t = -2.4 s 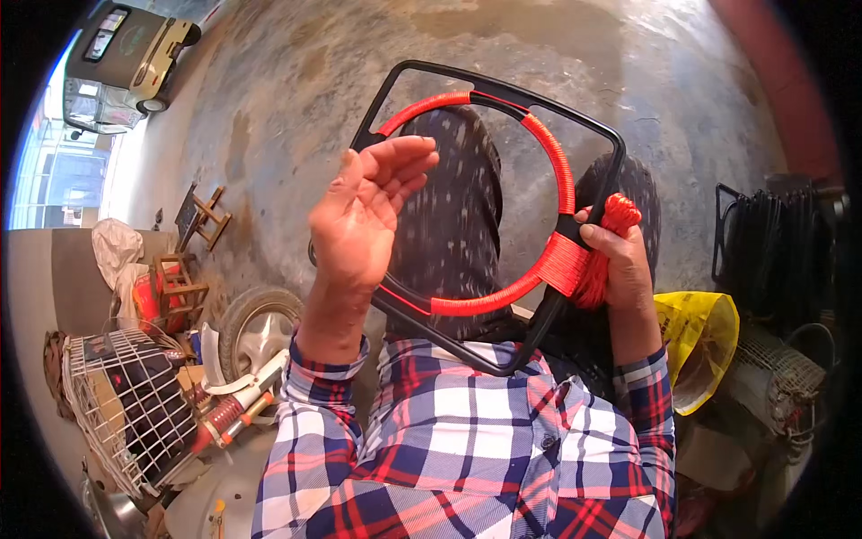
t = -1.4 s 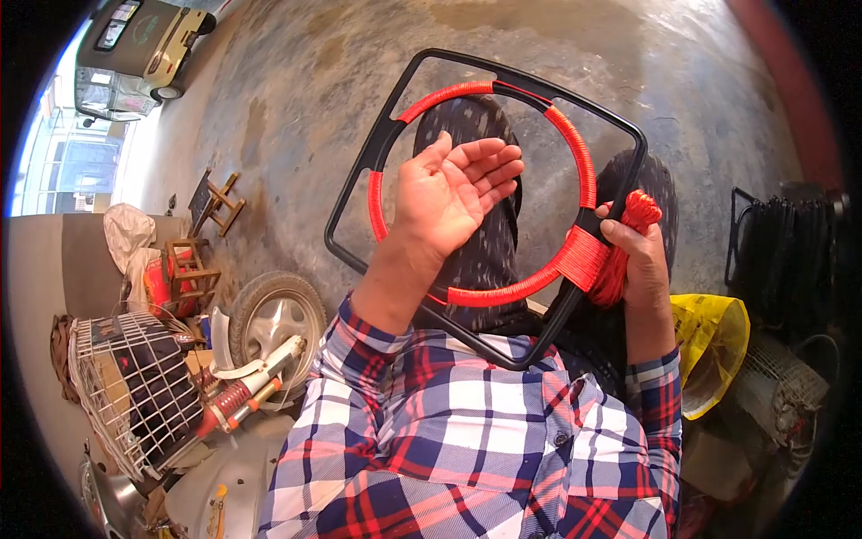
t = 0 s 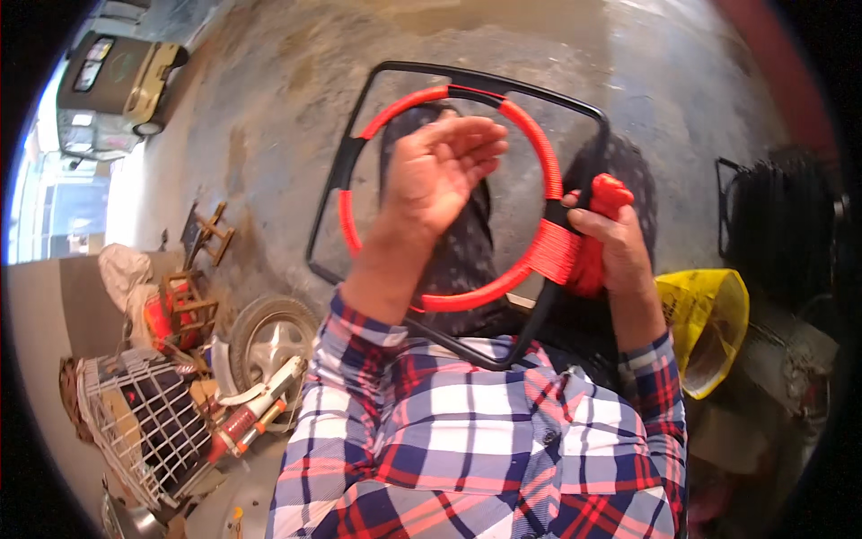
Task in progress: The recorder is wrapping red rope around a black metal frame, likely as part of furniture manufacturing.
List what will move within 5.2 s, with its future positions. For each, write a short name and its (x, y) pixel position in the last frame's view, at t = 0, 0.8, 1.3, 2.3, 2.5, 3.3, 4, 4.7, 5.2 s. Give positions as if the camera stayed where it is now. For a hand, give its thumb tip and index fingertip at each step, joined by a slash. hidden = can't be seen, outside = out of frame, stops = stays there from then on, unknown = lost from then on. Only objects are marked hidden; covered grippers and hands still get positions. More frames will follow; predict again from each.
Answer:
left hand: (443, 113)/(488, 121) (434, 114)/(477, 122) (442, 119)/(482, 126) (438, 125)/(475, 130) (438, 126)/(475, 130) (435, 125)/(472, 130) (439, 130)/(476, 135) (441, 143)/(479, 145) (388, 141)/(428, 133)

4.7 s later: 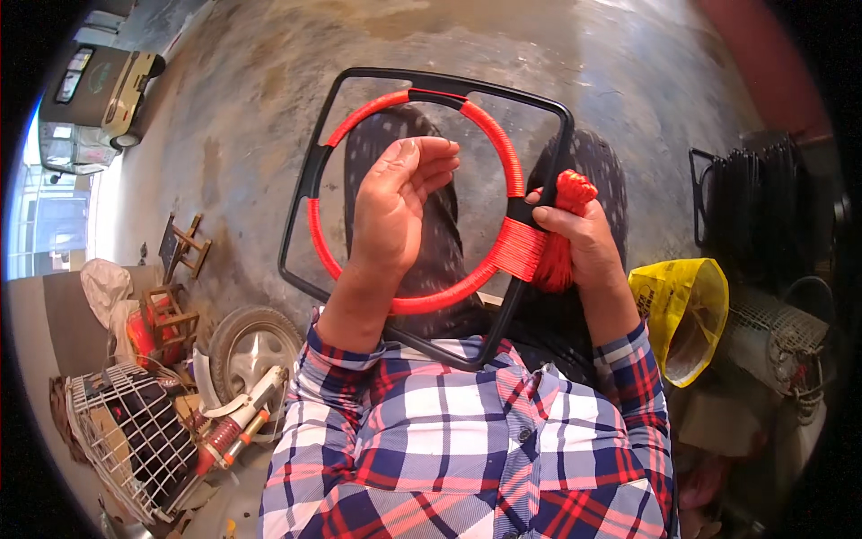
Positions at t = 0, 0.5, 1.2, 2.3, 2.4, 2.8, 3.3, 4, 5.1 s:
bundle of red rope: (563, 226) (563, 227) (562, 226) (562, 228) (562, 229) (564, 230) (575, 232) (580, 236) (566, 239)
left hand: (408, 145)/(447, 145) (354, 145)/(395, 135) (413, 166)/(442, 165) (451, 160)/(472, 161) (481, 177)/(497, 181) (513, 210)/(532, 218) (512, 218)/(525, 236) (518, 213)/(528, 236) (510, 214)/(527, 230)
right hand: (540, 212)/(535, 195) (541, 211)/(538, 195) (539, 211)/(535, 195) (538, 212)/(533, 197) (538, 212)/(535, 196) (541, 211)/(535, 196) (558, 211)/(559, 197) (568, 210)/(567, 200) (543, 221)/(552, 206)

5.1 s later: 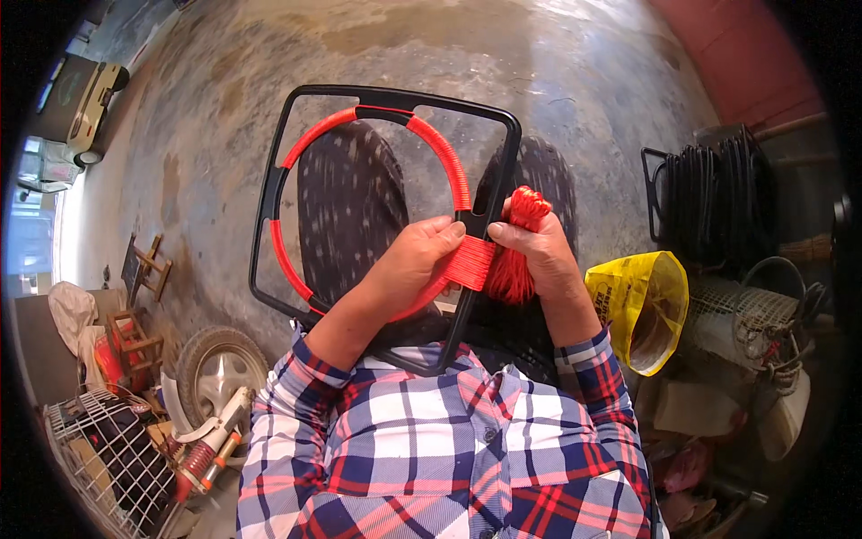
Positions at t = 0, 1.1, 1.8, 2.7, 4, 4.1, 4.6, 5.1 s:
bundle of red rope: (517, 244) (659, 258) (440, 214) (482, 213) (529, 276) (527, 276) (519, 277) (537, 280)
left hand: (460, 223)/(478, 237) (463, 224)/(471, 245) (445, 220)/(445, 190) (458, 235)/(476, 224) (468, 239)/(473, 227) stops
right hand: (493, 227)/(502, 212) (677, 225)/(667, 215) (468, 212)/(462, 177) (530, 243)/(535, 214) (519, 249)/(529, 227) (518, 249)/(528, 226) (504, 247)/(510, 227) (529, 250)/(534, 228)

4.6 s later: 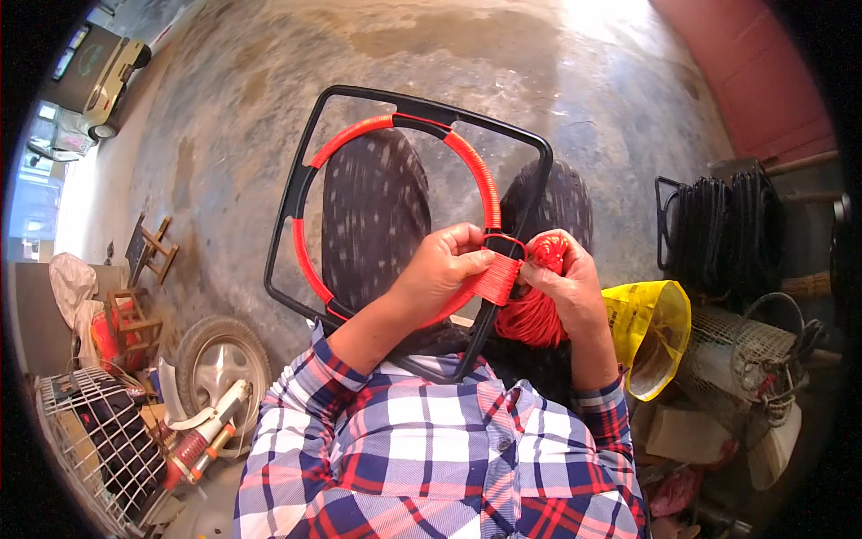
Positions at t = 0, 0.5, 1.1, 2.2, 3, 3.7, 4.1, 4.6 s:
bundle of red rope: (536, 296) (553, 300) (565, 299) (714, 330) (545, 315) (523, 301) (530, 284) (455, 215)
left hand: (493, 253)/(498, 246) (489, 256)/(496, 251) (492, 250)/(503, 246) (493, 246)/(505, 248) (470, 221)/(498, 230) (481, 221)/(509, 232) (473, 224)/(485, 229) (500, 272)/(500, 253)
right hand: (525, 266)/(531, 247) (548, 271)/(554, 250) (564, 276)/(575, 253) (735, 308)/(729, 305) (545, 326)/(544, 279) (508, 276)/(524, 206) (557, 240)/(613, 176) (495, 273)/(491, 214)

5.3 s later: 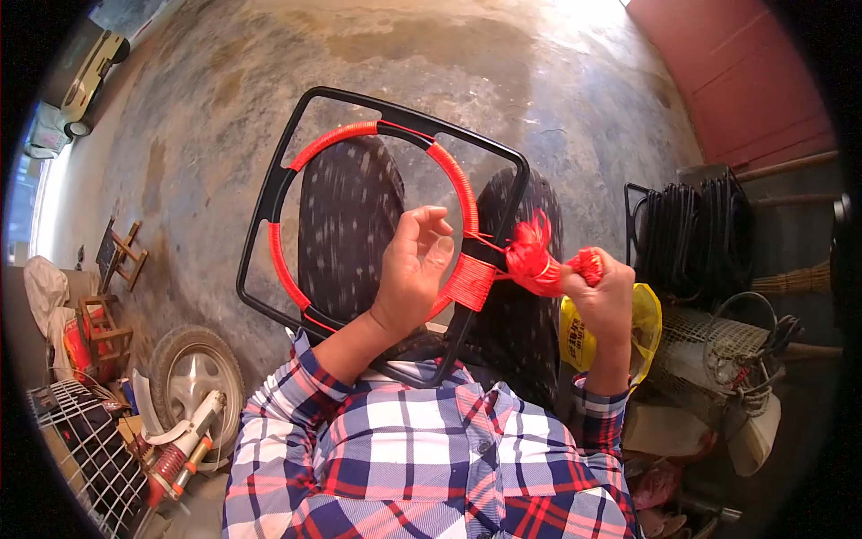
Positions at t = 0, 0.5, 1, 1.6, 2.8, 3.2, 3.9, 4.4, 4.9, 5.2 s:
bundle of red rope: (544, 264) (571, 270) (626, 281) (527, 289) (587, 306) (625, 309) (478, 212) (449, 228) (661, 342) (622, 302)
left hand: (448, 240)/(445, 213) (455, 225)/(487, 229) (452, 225)/(488, 233) (454, 266)/(485, 241) (458, 239)/(480, 242) (466, 244)/(484, 246) (446, 248)/(457, 222) (473, 266)/(487, 245) (460, 239)/(478, 232) (460, 242)/(479, 238)
right hand: (568, 267)/(576, 270) (607, 264)/(604, 265) (666, 279)/(655, 274) (505, 286)/(519, 282) (607, 274)/(601, 281) (654, 293)/(646, 287) (509, 232)/(535, 200) (497, 274)/(506, 247) (700, 327)/(678, 315) (636, 281)/(640, 272)

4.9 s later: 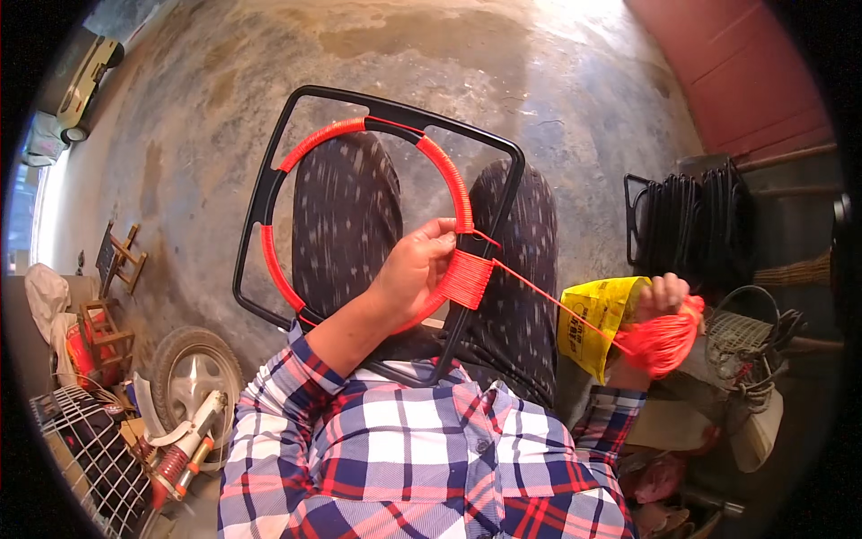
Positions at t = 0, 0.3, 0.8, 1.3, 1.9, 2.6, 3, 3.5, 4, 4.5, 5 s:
bundle of red rope: (663, 337) (622, 296) (563, 287) (554, 301) (665, 317) (509, 314) (512, 302) (431, 229) (522, 257) (608, 323) (572, 291)
left hand: (454, 234)/(472, 226) (454, 236)/(473, 232) (463, 257)/(470, 245) (463, 252)/(468, 236) (450, 228)/(471, 236) (432, 220)/(486, 238) (449, 230)/(479, 238) (470, 263)/(464, 239) (439, 237)/(436, 207) (435, 218)/(452, 215) (453, 255)/(478, 232)
right hand: (703, 322)/(680, 309) (636, 274)/(640, 265) (544, 270)/(558, 259) (551, 285)/(568, 265) (685, 290)/(685, 289) (502, 329)/(497, 280) (526, 263)/(537, 205) (461, 267)/(475, 200) (536, 272)/(541, 266) (645, 299)/(625, 296) (553, 278)/(555, 253)

